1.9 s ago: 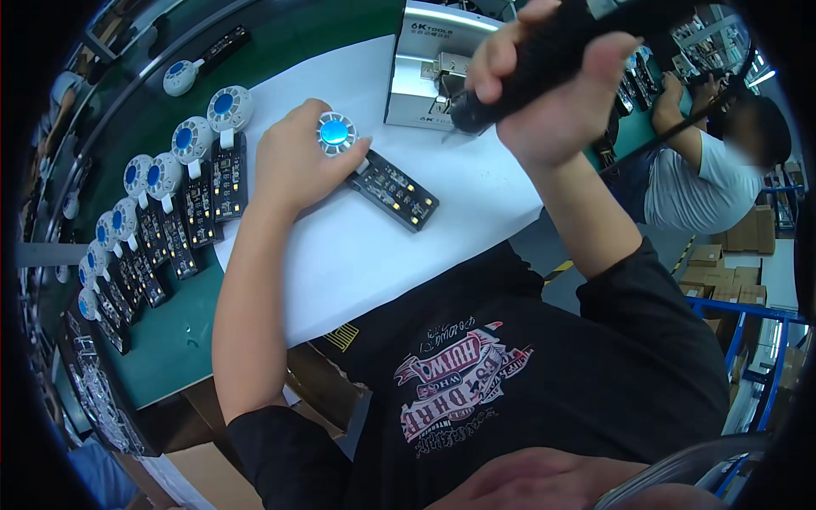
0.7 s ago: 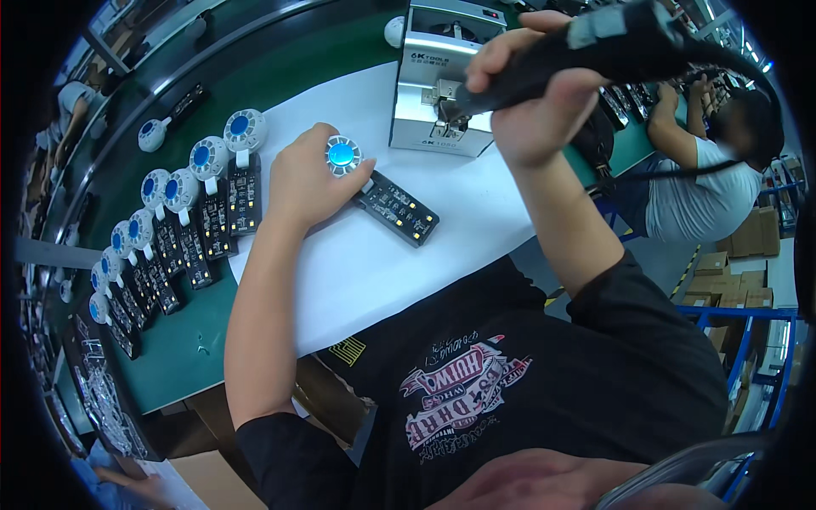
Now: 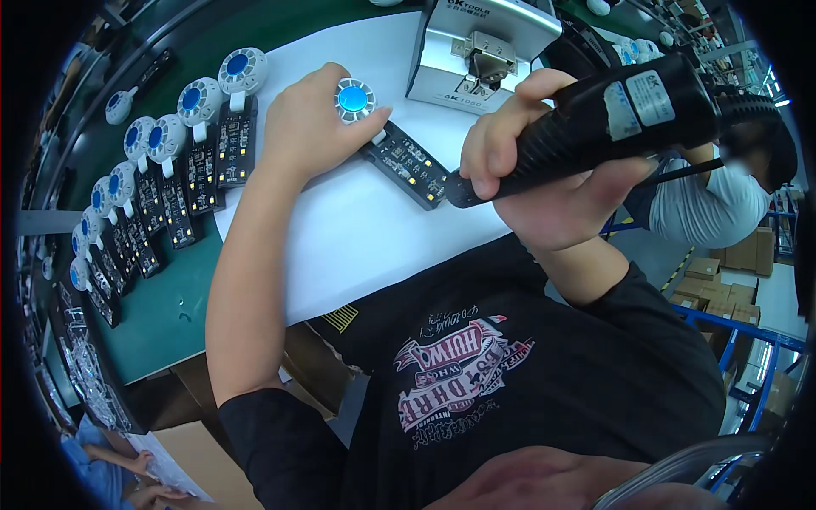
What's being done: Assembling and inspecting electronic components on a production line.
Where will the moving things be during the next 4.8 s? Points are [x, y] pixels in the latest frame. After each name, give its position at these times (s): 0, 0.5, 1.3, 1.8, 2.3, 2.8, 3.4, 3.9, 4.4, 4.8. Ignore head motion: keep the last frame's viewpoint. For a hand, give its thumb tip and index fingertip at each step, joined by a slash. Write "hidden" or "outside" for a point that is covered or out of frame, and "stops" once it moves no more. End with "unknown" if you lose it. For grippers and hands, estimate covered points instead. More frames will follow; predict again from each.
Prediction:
black electric screwdriver: [580, 130] [571, 138] [550, 148] [559, 144] [564, 141] [577, 143] [647, 48] [590, 91] [620, 109] [641, 61]
white and blue mini fan with open black handle: [386, 140] [386, 147] outside [217, 8] stops
white and blue mini fan with open black handle: hidden hidden outside outside outside outside [438, 162] [428, 158] stops
left hand: [383, 113]/[344, 84] [384, 119]/[345, 94] [202, 9]/[163, 28] outside outside outside [423, 139]/[398, 98] [425, 136]/[405, 99] [425, 140]/[405, 103] [416, 133]/[394, 100]
right hand: [665, 187]/[525, 69] [637, 172]/[474, 115] [580, 123]/[540, 120] [578, 132]/[540, 128] [588, 140]/[540, 122] [621, 126]/[571, 96] [696, 74]/outside [670, 151]/[537, 30] [687, 172]/[572, 45] [678, 201]/[645, 42]

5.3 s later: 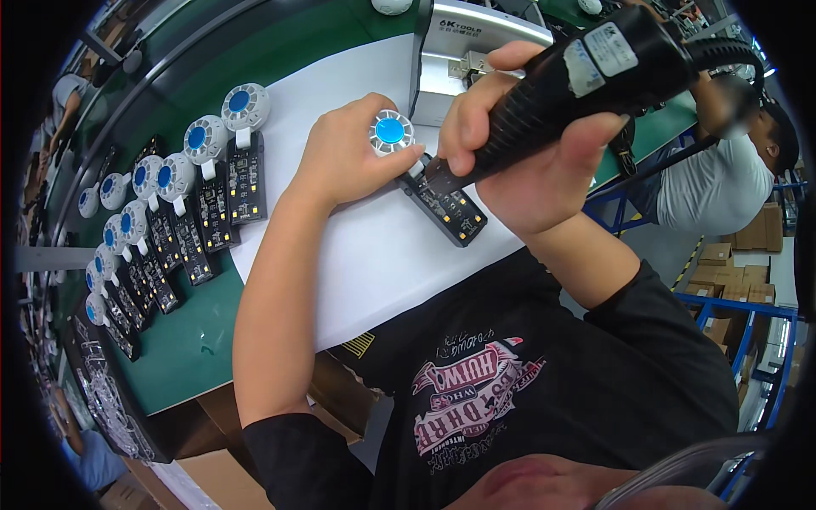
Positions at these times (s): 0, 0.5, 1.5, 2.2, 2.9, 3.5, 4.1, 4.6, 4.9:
black electric screwdriver: [558, 102] [569, 89] [598, 128] [630, 54] [590, 126] [607, 111] [554, 143] stops
white and blue mini fan with open black handle: [423, 176] [424, 176] [403, 161] [402, 163] [397, 158] [394, 152] [273, 52] [237, 78] [237, 78]
left hand: [417, 152]/[392, 120] [416, 151]/[392, 120] [392, 136]/[366, 110] [395, 137]/[367, 112] [387, 131]/[359, 109] [388, 131]/[355, 106] [257, 40]/[226, 57] [154, 109]/[132, 109] [177, 46]/[147, 23]
right hand: [630, 148]/[483, 50] [637, 144]/[490, 46] [659, 171]/[551, 78] [677, 98]/outside [665, 174]/[537, 74] [673, 118]/[593, 67] [573, 113]/[538, 121] stops

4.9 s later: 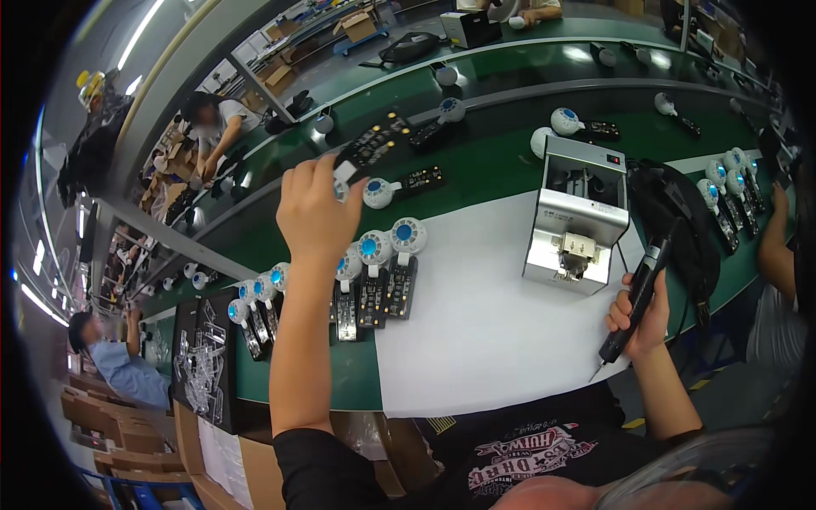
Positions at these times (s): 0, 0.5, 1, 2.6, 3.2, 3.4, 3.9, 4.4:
white and blue mini fan with open black handle: [354, 158] [408, 192] hidden [334, 211] stops
left hand: [358, 182]/[333, 159] [423, 201]/[396, 188] [503, 134]/[475, 124] [407, 130]/[410, 116] [289, 319]/[312, 213] [285, 393]/[307, 280] [331, 439]/[344, 319] [404, 243]/[389, 214]
right hand: [662, 271]/[628, 277] [661, 268]/[625, 275] [661, 279]/[624, 284] [665, 272]/[627, 276] [659, 273]/[624, 281] [663, 267]/[627, 277] [650, 270]/[617, 278] [647, 282]/[615, 287]

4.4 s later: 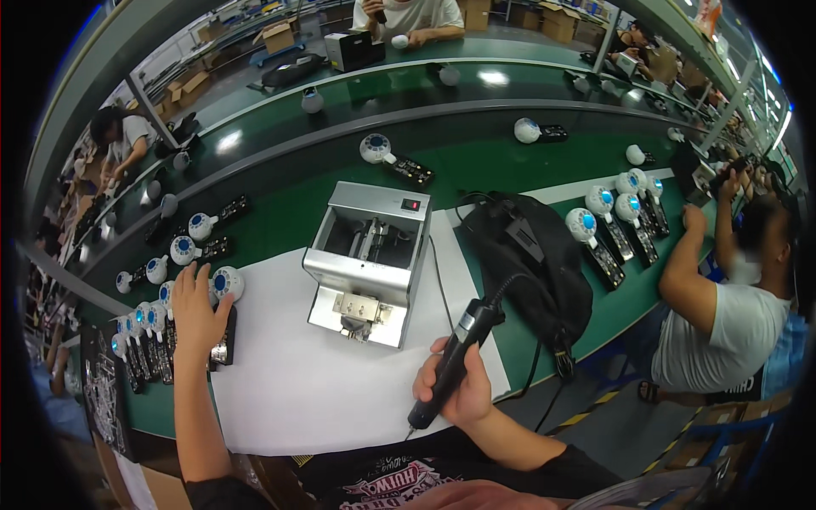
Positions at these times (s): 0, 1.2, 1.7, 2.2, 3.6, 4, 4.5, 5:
black electric screwdriver: [451, 366] [448, 365] [421, 344] [442, 346] [450, 365] [328, 348] [301, 357] [298, 358]
white and blue mini fan with open black handle: [393, 158] [393, 158] [393, 158] [393, 158] [360, 370] [374, 357] [391, 347] [396, 349]
right hand: [478, 343]/[434, 349] [489, 326]/[450, 334] [460, 306]/[422, 316] [482, 314]/[437, 321] [510, 335]/[429, 317] [325, 410]/[320, 266] [298, 393]/[281, 296] [293, 388]/[276, 303]

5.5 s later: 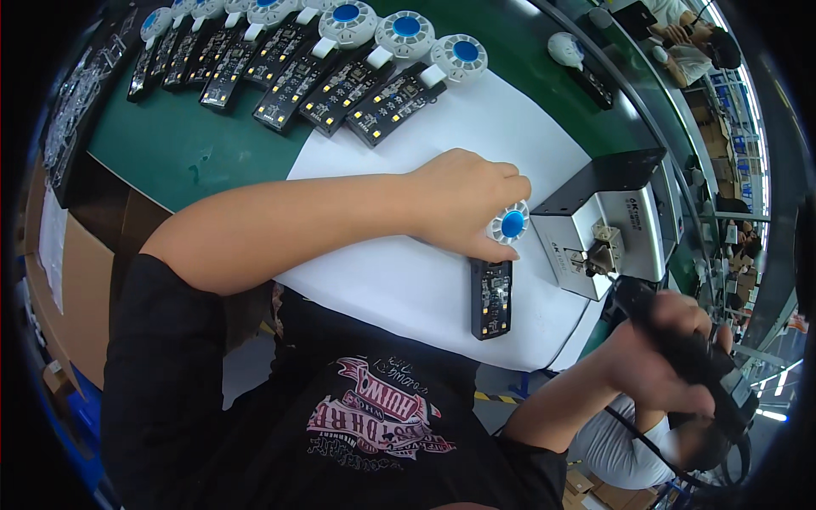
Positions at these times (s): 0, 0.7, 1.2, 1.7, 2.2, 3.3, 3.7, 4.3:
black electric screwdriver: [676, 351] [622, 317] [639, 313] [675, 321] [628, 343] [624, 359] [620, 354] [577, 341]
white and blue mini fan with open black handle: [497, 264] [505, 248] [505, 246] [505, 241] [505, 240] [504, 231] [506, 231] [589, 94]
left hand: [504, 253]/[511, 205] [512, 232]/[508, 182] [513, 233]/[509, 181] [513, 227]/[500, 176] [512, 223]/[507, 172] [513, 213]/[509, 160] [514, 212]/[507, 160] [562, 72]/[539, 14]
right hand: [697, 420]/[725, 311] [667, 394]/[671, 266] [686, 392]/[681, 269] [708, 381]/[706, 277] [663, 401]/[664, 299] [659, 421]/[664, 318] [654, 414]/[652, 309] [621, 341]/[604, 320]

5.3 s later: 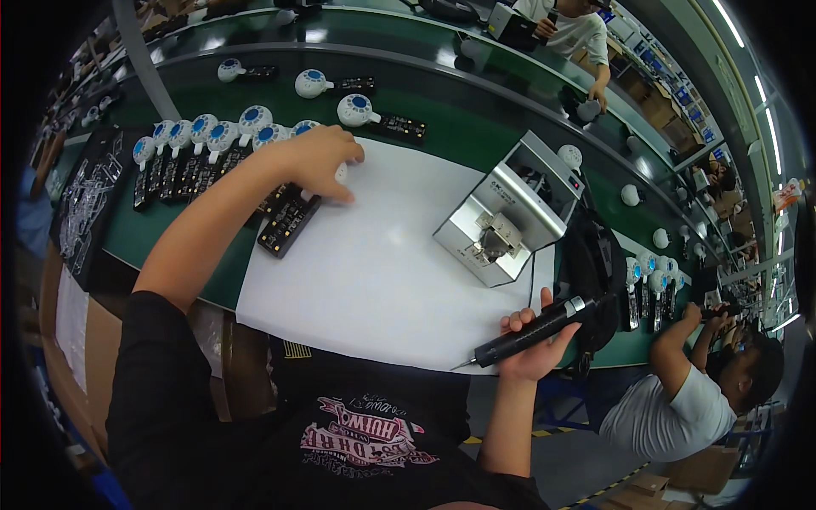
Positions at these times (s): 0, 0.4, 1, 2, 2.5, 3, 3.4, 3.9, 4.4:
black electric screwdriver: [529, 334] [528, 329] [529, 331] [540, 329] [574, 264] [526, 267] [524, 261] [573, 239] [507, 261]
white and blue mini fan with open black handle: [303, 204] [321, 205] [328, 181] stops
white and blue mini fan with open black handle: [571, 162] [571, 162] [571, 162] [394, 208] [415, 259] stops
left hand: [346, 182]/[355, 158] [367, 184]/[370, 162] [447, 144]/[447, 114] [420, 175]/[386, 159] [436, 246]/[425, 208] [435, 245]/[423, 213] stops
right hand: [580, 325]/[546, 287] [579, 322]/[543, 287] [574, 330]/[539, 295] [594, 315]/[558, 290] [607, 303]/[597, 213] [591, 303]/[553, 214] [581, 293]/[534, 209] [628, 283]/[599, 198] [577, 293]/[523, 207]

